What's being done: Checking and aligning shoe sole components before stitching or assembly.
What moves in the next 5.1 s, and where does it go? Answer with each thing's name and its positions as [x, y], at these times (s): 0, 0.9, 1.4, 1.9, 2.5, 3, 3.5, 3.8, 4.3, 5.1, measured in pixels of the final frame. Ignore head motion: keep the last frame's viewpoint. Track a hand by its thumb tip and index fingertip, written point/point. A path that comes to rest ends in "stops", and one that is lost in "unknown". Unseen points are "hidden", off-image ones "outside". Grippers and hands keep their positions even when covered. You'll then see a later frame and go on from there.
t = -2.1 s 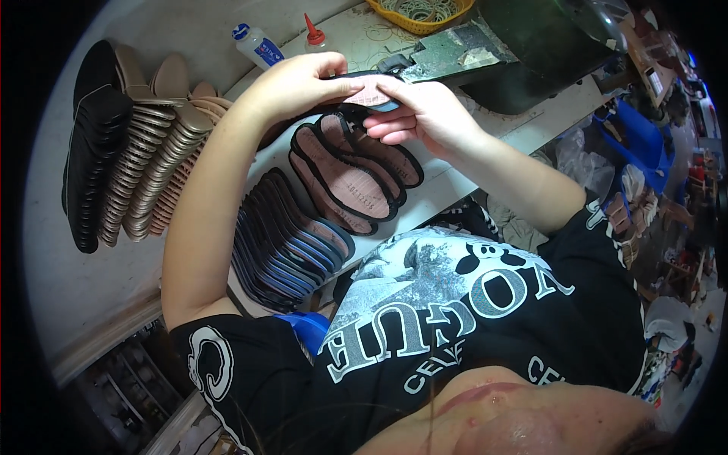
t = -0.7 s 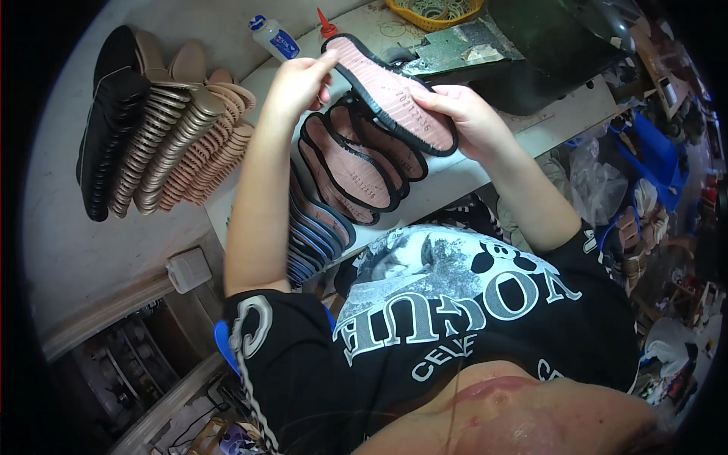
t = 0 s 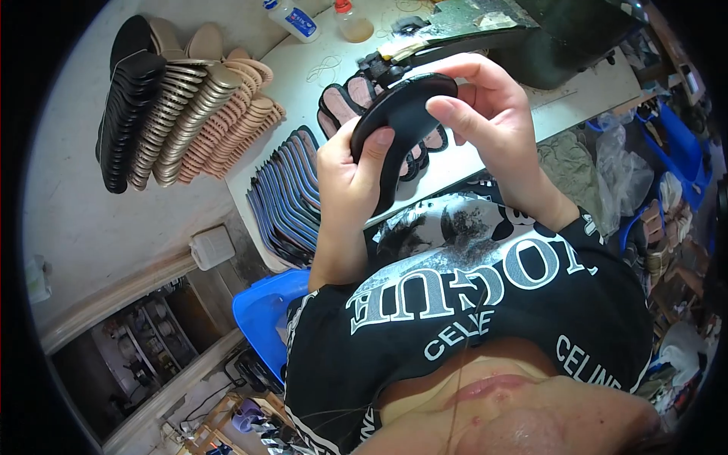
pink insole with black wrapped edge: [396, 131] [397, 145] [424, 227] [390, 196] [424, 251] [414, 260] [421, 256] [421, 260] [423, 264] [428, 253]
left hand: [388, 128]/[391, 128] [432, 164]/[370, 106] [424, 233]/[422, 121] [418, 209]/[368, 179] [436, 269]/[394, 235] [430, 280]/[392, 249] [433, 277]/[399, 250] [432, 281]/[398, 256] [431, 283]/[397, 260] [440, 261]/[424, 235]
right hand: [438, 102]/[435, 79] [433, 141]/[420, 103] [443, 191]/[424, 171] [437, 188]/[410, 157] [448, 248]/[428, 235] [459, 218]/[435, 210] [440, 253]/[420, 245] [441, 247]/[420, 240] [436, 253]/[421, 252] [436, 240]/[424, 230]

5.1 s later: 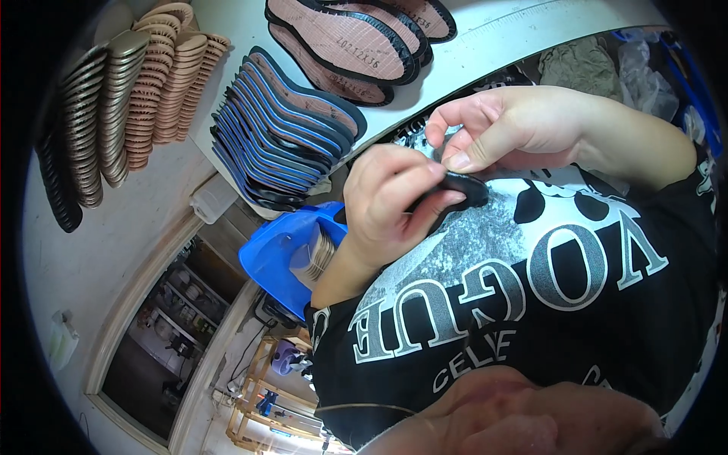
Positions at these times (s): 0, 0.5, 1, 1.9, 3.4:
pink insole with black wrapped edge: [446, 188] [436, 177] [429, 173] [367, 126] [411, 128]
left hand: [462, 195]/[437, 165] [447, 187]/[432, 159] [447, 177]/[432, 150] [418, 155]/[429, 151] [450, 128]/[402, 108]
right hand: [456, 171]/[436, 154] [468, 153]/[457, 121] [470, 163]/[455, 139] [459, 132]/[424, 109] [466, 97]/[458, 108]

